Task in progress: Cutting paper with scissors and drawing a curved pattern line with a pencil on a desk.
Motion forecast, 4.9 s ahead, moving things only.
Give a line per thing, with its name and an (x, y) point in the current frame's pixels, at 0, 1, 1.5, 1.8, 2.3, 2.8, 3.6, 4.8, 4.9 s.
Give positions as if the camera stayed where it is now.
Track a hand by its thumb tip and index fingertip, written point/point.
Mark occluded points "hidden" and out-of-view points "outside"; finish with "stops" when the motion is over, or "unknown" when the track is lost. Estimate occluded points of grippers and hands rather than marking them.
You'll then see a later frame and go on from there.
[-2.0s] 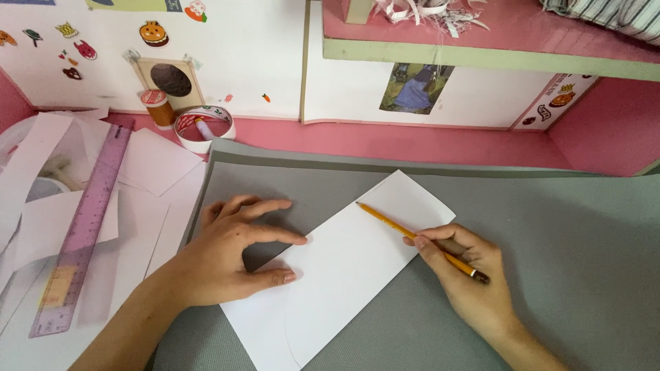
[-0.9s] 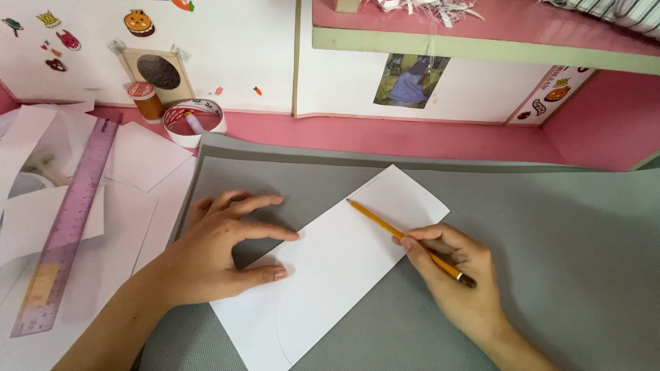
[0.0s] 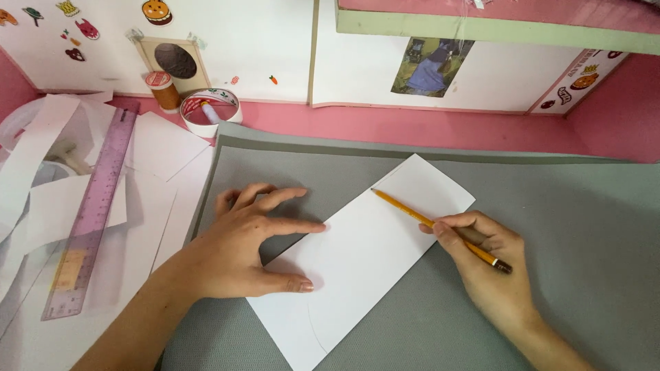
yellow pencil: (441, 230) (433, 238) (429, 239) (426, 242) (438, 229) (435, 229) (433, 233) (430, 237) (427, 242)
right hand: (437, 225)/(433, 230) (430, 237)/(426, 235) (426, 239)/(423, 236) (424, 240)/(420, 238) (436, 224)/(431, 228) (432, 226)/(428, 229) (430, 230)/(425, 233) (424, 238)/(422, 241) (424, 240)/(420, 242)

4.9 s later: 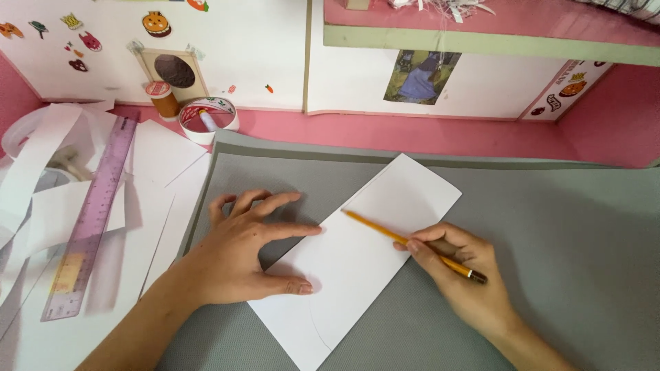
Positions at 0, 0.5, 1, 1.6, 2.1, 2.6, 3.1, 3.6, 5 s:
yellow pencil: (415, 245) (414, 246) (411, 248) (408, 254) (408, 255) (405, 260) (403, 263) (402, 266) (401, 270)
left hand: (311, 296)/(322, 238) (310, 296)/(322, 237) (310, 296)/(321, 238) (310, 296)/(322, 236) (310, 294)/(322, 236) (310, 294)/(321, 237) (299, 327)/(321, 237) stops
right hand: (411, 243)/(407, 245) (410, 244)/(407, 247) (410, 248)/(407, 250) (408, 252)/(408, 257) (408, 254)/(409, 258) (406, 260)/(406, 266) (404, 262)/(403, 270) (403, 266)/(401, 271) (404, 271)/(404, 275)

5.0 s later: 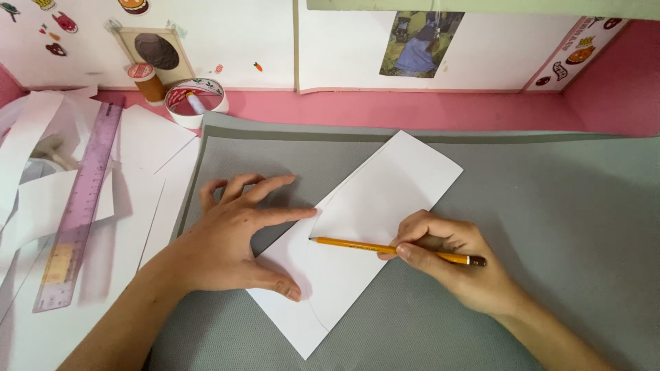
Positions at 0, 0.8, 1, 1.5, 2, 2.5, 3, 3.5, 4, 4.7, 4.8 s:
yellow pencil: (397, 250) (398, 254) (398, 261) (398, 266) (399, 266) (400, 270) (401, 275) (405, 280) (406, 282) (417, 288) (413, 284)
right hand: (400, 251)/(401, 255) (402, 255)/(400, 258) (402, 258)/(402, 264) (402, 260)/(402, 267) (403, 262)/(403, 269) (405, 267)/(401, 273) (405, 270)/(401, 275) (407, 268)/(409, 281) (408, 269)/(412, 284) (415, 270)/(420, 288) (414, 270)/(417, 286)

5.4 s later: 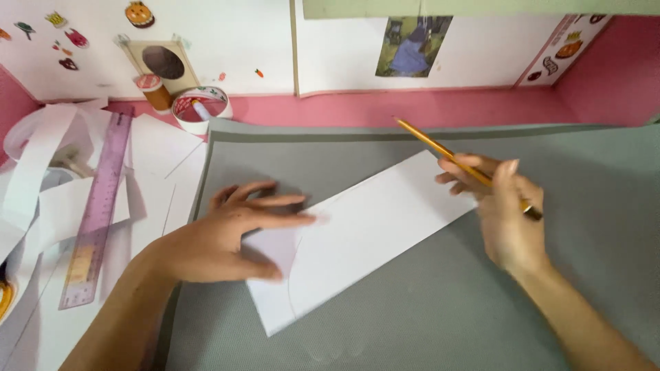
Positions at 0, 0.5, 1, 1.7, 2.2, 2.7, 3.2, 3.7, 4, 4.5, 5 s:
yellow pencil: (468, 168) (445, 194) (483, 216) (471, 230) (468, 234) (469, 236) (467, 241) (466, 245) (463, 253) (459, 259) (456, 267)
folded white paper with pencil curve: (356, 237) (319, 208) (301, 194) stops
left hand: (276, 270)/(313, 222) (304, 234)/(311, 202) (309, 237)/(302, 195) stops
right hand: (508, 162)/(462, 157) (463, 185)/(427, 165) (457, 203)/(455, 210) (448, 215)/(453, 231) (446, 218)/(452, 233) (446, 225)/(448, 235) (443, 231)/(444, 242) (443, 236)/(444, 249) (442, 244)/(451, 255) (438, 251)/(443, 261) (431, 260)/(432, 270)

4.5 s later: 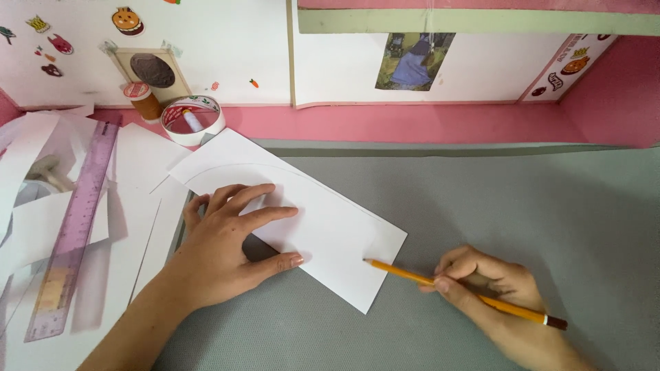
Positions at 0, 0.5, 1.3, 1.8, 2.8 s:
yellow pencil: (464, 293) (461, 301) (449, 323) (485, 278) (284, 163)
folded white paper with pencil curve: (293, 213) (292, 214) (292, 215) (294, 220) (286, 322)
left hand: (299, 263)/(298, 219) (299, 263)/(299, 220) (298, 264)/(298, 220) (303, 270)/(299, 214) (225, 194)/(227, 188)
right hand: (441, 283)/(446, 294) (434, 292)/(434, 304) (424, 318)/(429, 320) (469, 259)/(458, 260) (306, 173)/(299, 154)

